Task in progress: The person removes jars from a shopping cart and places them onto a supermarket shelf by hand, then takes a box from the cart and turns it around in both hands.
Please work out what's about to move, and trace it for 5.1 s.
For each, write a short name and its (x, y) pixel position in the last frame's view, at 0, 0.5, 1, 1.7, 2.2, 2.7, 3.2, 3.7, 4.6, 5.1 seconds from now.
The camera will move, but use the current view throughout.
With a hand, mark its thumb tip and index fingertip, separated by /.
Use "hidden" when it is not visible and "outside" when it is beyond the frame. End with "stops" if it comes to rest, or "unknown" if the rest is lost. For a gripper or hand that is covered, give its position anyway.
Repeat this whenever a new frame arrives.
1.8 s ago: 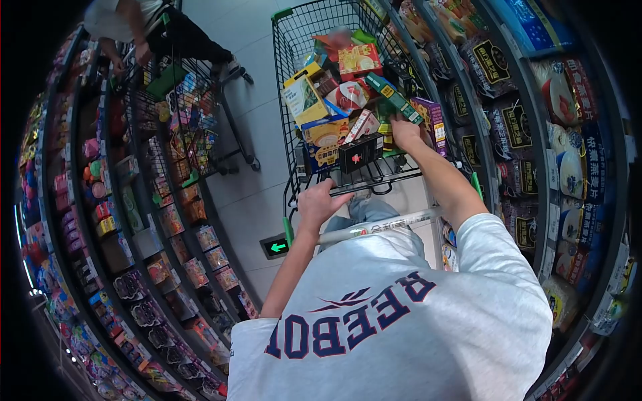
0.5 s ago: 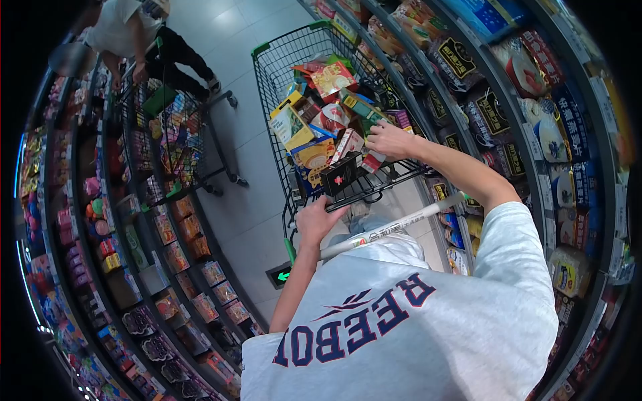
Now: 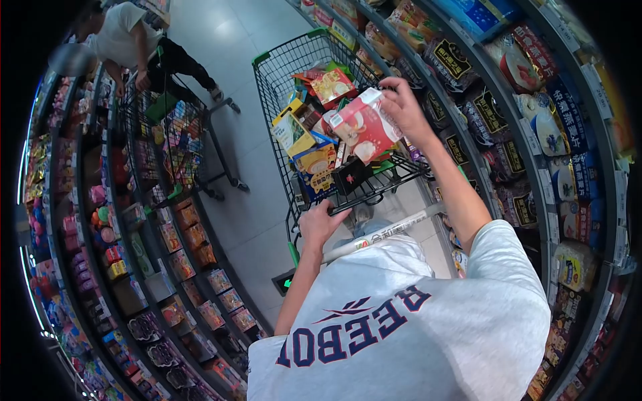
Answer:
red, white and orange Taikoo sugar box: (365, 126) (360, 153) (370, 151) (365, 154) (368, 153) (365, 155) stops
right hand: (374, 106)/(375, 89) (369, 164)/(373, 142) (384, 148)/(382, 134) (379, 142)/(382, 138) (377, 143)/(384, 135) (377, 147)/(383, 134) (381, 148)/(380, 135) (371, 152)/(378, 137) stops

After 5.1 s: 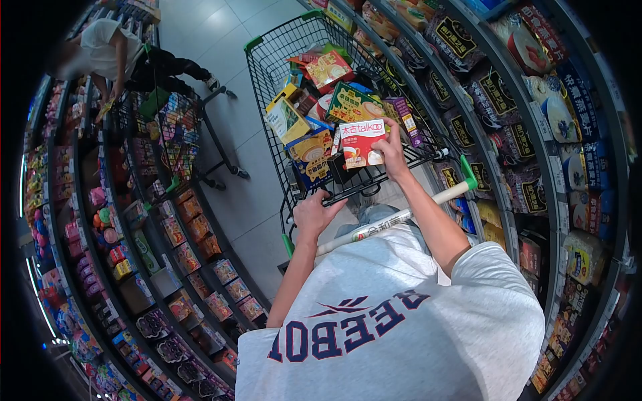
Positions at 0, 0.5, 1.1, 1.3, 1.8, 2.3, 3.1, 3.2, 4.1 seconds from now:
red, white and orange Taikoo sugar box: (363, 143) (372, 134) (387, 134) (386, 134) stops
right hand: (374, 140)/(379, 121) (391, 120)/(374, 117) stops

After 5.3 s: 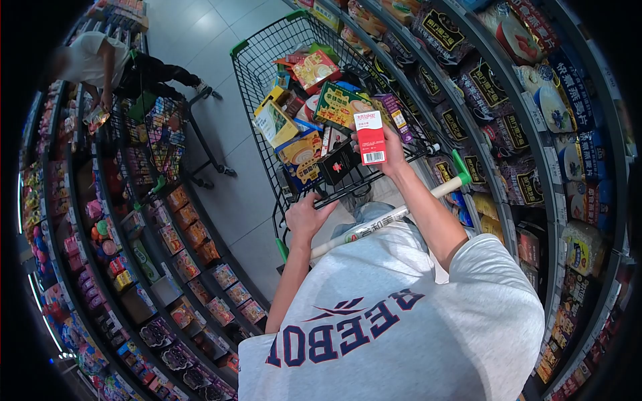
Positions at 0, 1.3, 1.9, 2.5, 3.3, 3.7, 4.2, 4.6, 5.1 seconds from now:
red, white and orange Taikoo sugar box: (370, 137) (367, 126) (357, 131) (357, 132) (359, 130) stops
right hand: (379, 119)/(359, 118) (397, 118)/(358, 117) (381, 120)/(355, 116) (382, 119)/(354, 117) unknown

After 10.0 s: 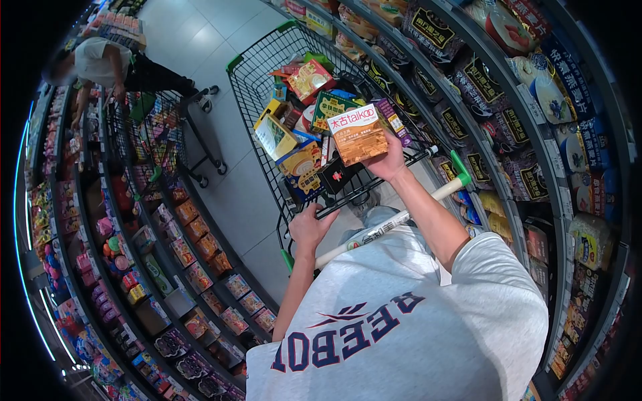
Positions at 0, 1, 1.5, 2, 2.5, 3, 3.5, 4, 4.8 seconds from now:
red, white and orange Taikoo sugar box: (358, 134) (357, 134) (357, 134) (356, 133) (366, 110) (386, 115) (384, 203) (285, 215) (296, 361)
right hand: (380, 124)/(358, 120) (379, 124)/(358, 119) (379, 123)/(358, 119) (379, 124)/(357, 120) (424, 109)/(385, 89) (486, 136)/(424, 92) (564, 228)/(506, 170) (576, 289)/(557, 104) unknown

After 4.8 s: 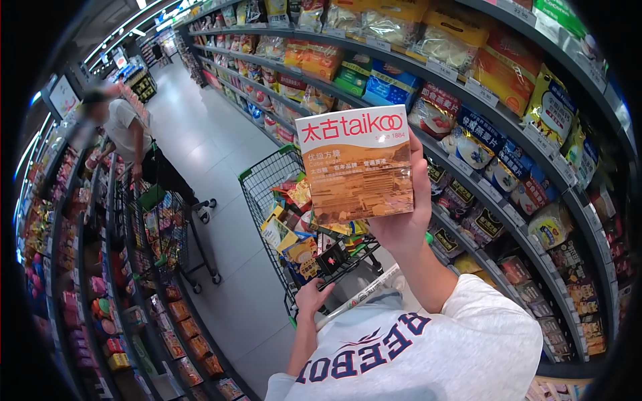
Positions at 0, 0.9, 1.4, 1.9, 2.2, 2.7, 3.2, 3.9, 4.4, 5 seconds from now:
red, white and orange Taikoo sugar box: (357, 164) (309, 241) (301, 251) (302, 239) (299, 233) (307, 231) (315, 233) (308, 225) (310, 223) (317, 224)
left hand: (334, 286)/(321, 283) (287, 275)/(247, 228) (268, 280)/(239, 239) (269, 269)/(242, 229) (268, 262)/(242, 224) (308, 260)/(252, 221) (312, 261)/(252, 221) (296, 253)/(246, 215) (297, 252)/(248, 213) (328, 253)/(271, 210)
right hand: (429, 157)/(396, 120) (357, 228)/(336, 183) (338, 262)/(333, 192) (338, 249)/(335, 183) (334, 243)/(328, 179) (327, 236)/(332, 180) (330, 233)/(327, 185) (327, 209)/(314, 179) (325, 212)/(314, 179) (349, 210)/(318, 199)

